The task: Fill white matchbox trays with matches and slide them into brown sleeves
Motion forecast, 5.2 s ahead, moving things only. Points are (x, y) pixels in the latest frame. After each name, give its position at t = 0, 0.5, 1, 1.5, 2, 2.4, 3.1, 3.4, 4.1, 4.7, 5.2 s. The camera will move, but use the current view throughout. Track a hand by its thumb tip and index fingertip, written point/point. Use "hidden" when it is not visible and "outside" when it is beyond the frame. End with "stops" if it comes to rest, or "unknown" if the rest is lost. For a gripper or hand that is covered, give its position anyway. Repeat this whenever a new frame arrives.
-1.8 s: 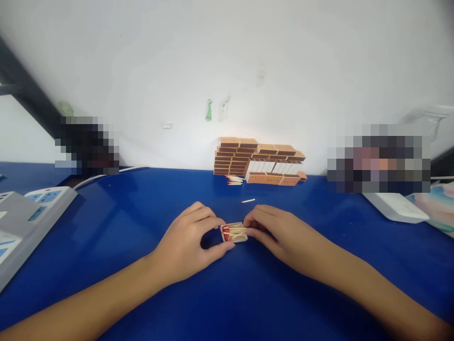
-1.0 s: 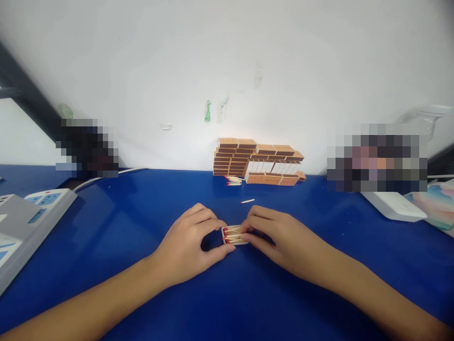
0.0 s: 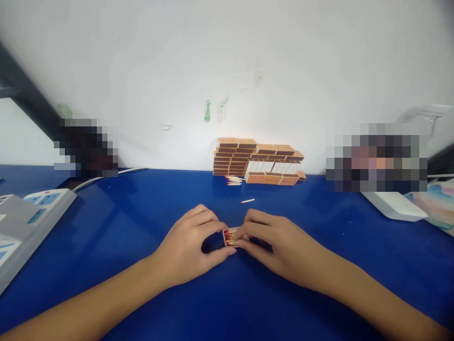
white matchbox tray: (233, 237) (234, 237) (236, 237) (236, 238) (236, 238) (236, 241) (238, 245) (238, 243) (237, 243) (232, 250) (238, 244)
left hand: (234, 249)/(230, 234) (234, 249)/(231, 235) (235, 251)/(231, 235) (234, 251)/(231, 235) (234, 250)/(231, 235) (235, 253)/(233, 237) (237, 257)/(234, 240) (237, 255)/(233, 239) (238, 259)/(233, 240) (241, 270)/(232, 249) (240, 260)/(233, 239)
right hand: (242, 240)/(235, 243) (240, 245)/(244, 253) (246, 235)/(242, 238) (245, 236)/(246, 242) (247, 235)/(243, 239) (243, 239)/(238, 245) (242, 238)/(244, 242) (242, 241)/(240, 244) (242, 243)/(239, 248) (237, 257)/(241, 263) (245, 240)/(242, 248)

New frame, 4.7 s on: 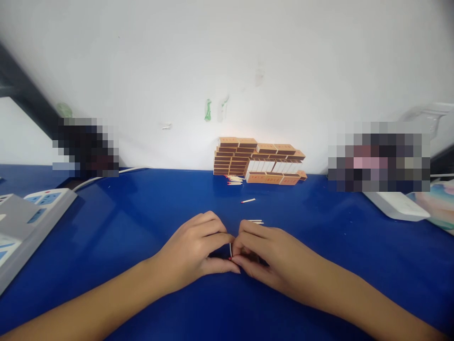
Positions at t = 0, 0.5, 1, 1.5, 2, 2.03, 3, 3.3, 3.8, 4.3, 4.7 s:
white matchbox tray: (233, 250) (239, 244) (240, 244) (247, 250) (237, 236) (237, 236) (235, 232) (235, 235) stops
small bunch of matches: (255, 222) (255, 222) (255, 222) (255, 222) (251, 223) (251, 223) (245, 219) (236, 232) (235, 235) (237, 233) hidden
left hand: (242, 271)/(233, 250) (241, 260)/(234, 239) (239, 260)/(235, 238) (242, 261)/(238, 239) (235, 247)/(232, 231) (235, 247)/(231, 232) (235, 246)/(230, 230) (235, 247)/(231, 230) (235, 248)/(232, 234) (235, 249)/(232, 232) (236, 248)/(233, 230)
right hand: (238, 258)/(242, 264) (246, 240)/(243, 248) (247, 241)/(243, 249) (256, 207)/(251, 206) (254, 220)/(258, 223) (254, 220)/(259, 225) (252, 217)/(254, 222) (245, 234)/(246, 238) (242, 238)/(242, 242) (248, 235)/(249, 241) (251, 223)/(251, 229)

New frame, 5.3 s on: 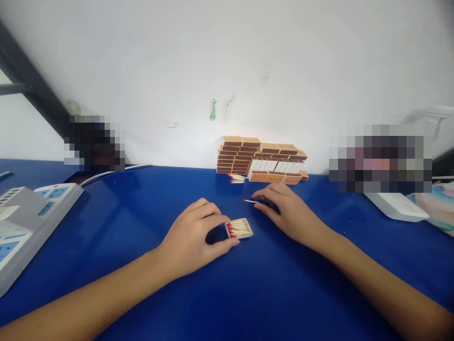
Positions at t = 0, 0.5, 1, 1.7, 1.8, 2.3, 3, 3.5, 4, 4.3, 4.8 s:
single red-tipped match: (251, 201) (251, 205) (240, 224) hidden hidden hidden hidden hidden hidden hidden hidden
small bunch of matches: hidden hidden hidden (237, 181) (237, 181) (242, 194) (247, 211) (247, 211) (237, 228) stops
left hand: (237, 242)/(234, 225) (236, 240)/(232, 225) (237, 241)/(234, 226) (238, 239)/(233, 223) (238, 242)/(234, 224) (232, 231)/(229, 217) (233, 233)/(230, 219) (233, 233)/(230, 219) (236, 242)/(232, 227) stops
right hand: (259, 203)/(256, 202) (258, 204)/(260, 210) (248, 222)/(249, 228) (249, 196)/(246, 196) (244, 189)/(242, 187) (241, 193)/(246, 195) (249, 210)/(252, 211) (252, 211)/(255, 213) (246, 228)/(246, 228) (246, 225)/(246, 227) (247, 224)/(248, 228)

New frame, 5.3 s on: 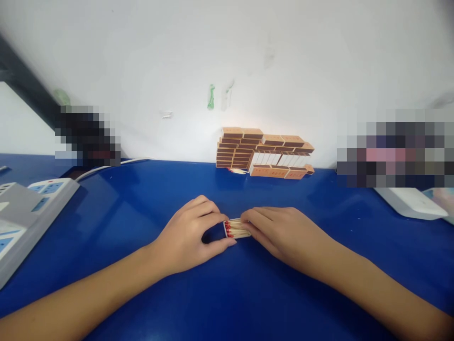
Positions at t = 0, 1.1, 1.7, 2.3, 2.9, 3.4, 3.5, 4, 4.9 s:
white matchbox tray: (238, 228) (239, 239) (240, 238) (240, 237) (239, 237) (240, 233) (237, 230) (232, 225) (232, 222)
small bunch of matches: (237, 225) (237, 236) (239, 236) (238, 237) (238, 237) hidden hidden hidden hidden
few red-tipped matches: (238, 171) (238, 171) (238, 171) (238, 171) (238, 171) (238, 171) (238, 171) (235, 175) (231, 220)
left hand: (235, 239)/(231, 225) (239, 251)/(237, 234) (237, 248)/(236, 232) (237, 250)/(236, 233) (236, 250)/(235, 233) (235, 246)/(233, 228) (234, 242)/(232, 225) (231, 237)/(227, 220) (231, 234)/(228, 218)
right hand: (247, 226)/(248, 230) (239, 236)/(240, 240) (241, 234)/(246, 237) (244, 237)/(243, 244) (242, 238)/(242, 243) (246, 207)/(244, 207) (244, 191)/(242, 187) (239, 174)/(243, 177) (236, 225)/(244, 231)

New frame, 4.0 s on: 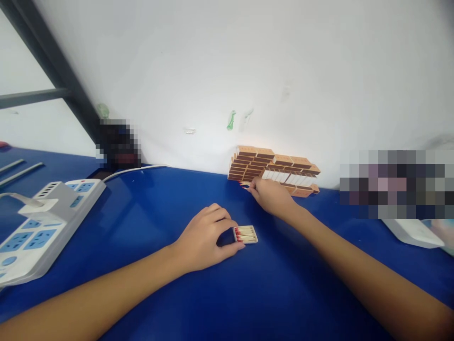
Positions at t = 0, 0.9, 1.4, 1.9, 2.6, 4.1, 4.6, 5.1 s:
white matchbox tray: (245, 235) (246, 232) (246, 233) (246, 233) (248, 237) (257, 226) (266, 221) (266, 224)
brown matchbox sleeve: (315, 189) (315, 189) (315, 189) (315, 189) (318, 187) (241, 210) (241, 217) (241, 218)
few red-tipped matches: (246, 188) (246, 230) (246, 231) (247, 231) hidden hidden hidden hidden
left hand: (244, 245)/(241, 230) (244, 243)/(241, 228) (244, 243)/(242, 230) (244, 244)/(242, 229) (245, 247)/(243, 231) (235, 221)/(237, 203) (235, 225)/(239, 209) (236, 226)/(241, 209)
right hand: (250, 187)/(253, 190) (249, 235)/(256, 241) (256, 234)/(259, 240) (258, 235)/(258, 242) (316, 184)/(323, 197) (265, 234)/(261, 224) (274, 228)/(263, 217) (274, 231)/(264, 218)

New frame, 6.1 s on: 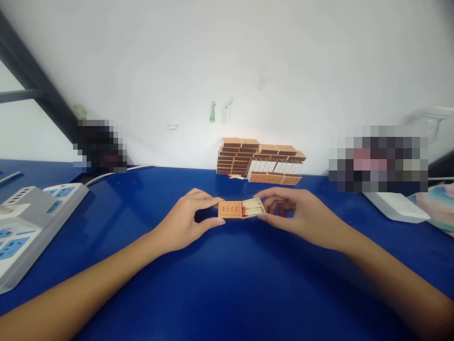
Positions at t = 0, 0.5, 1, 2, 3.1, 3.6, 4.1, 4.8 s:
brown matchbox sleeve: (230, 208) (229, 207) (234, 214) (233, 220) (293, 136) (245, 137) (245, 137) (240, 137)
left hand: (225, 222)/(230, 203) (224, 219)/(229, 203) (228, 226)/(232, 205) (238, 235)/(235, 209) (230, 233)/(232, 218) (227, 231)/(230, 218) (218, 178)/(212, 169) (227, 151)/(219, 147)
right hand: (258, 215)/(254, 204) (256, 213)/(254, 200) (246, 209)/(245, 216) (245, 228)/(245, 193) (289, 139)/(291, 135) (241, 137)/(244, 134) (250, 139)/(252, 134) (245, 145)/(245, 139)

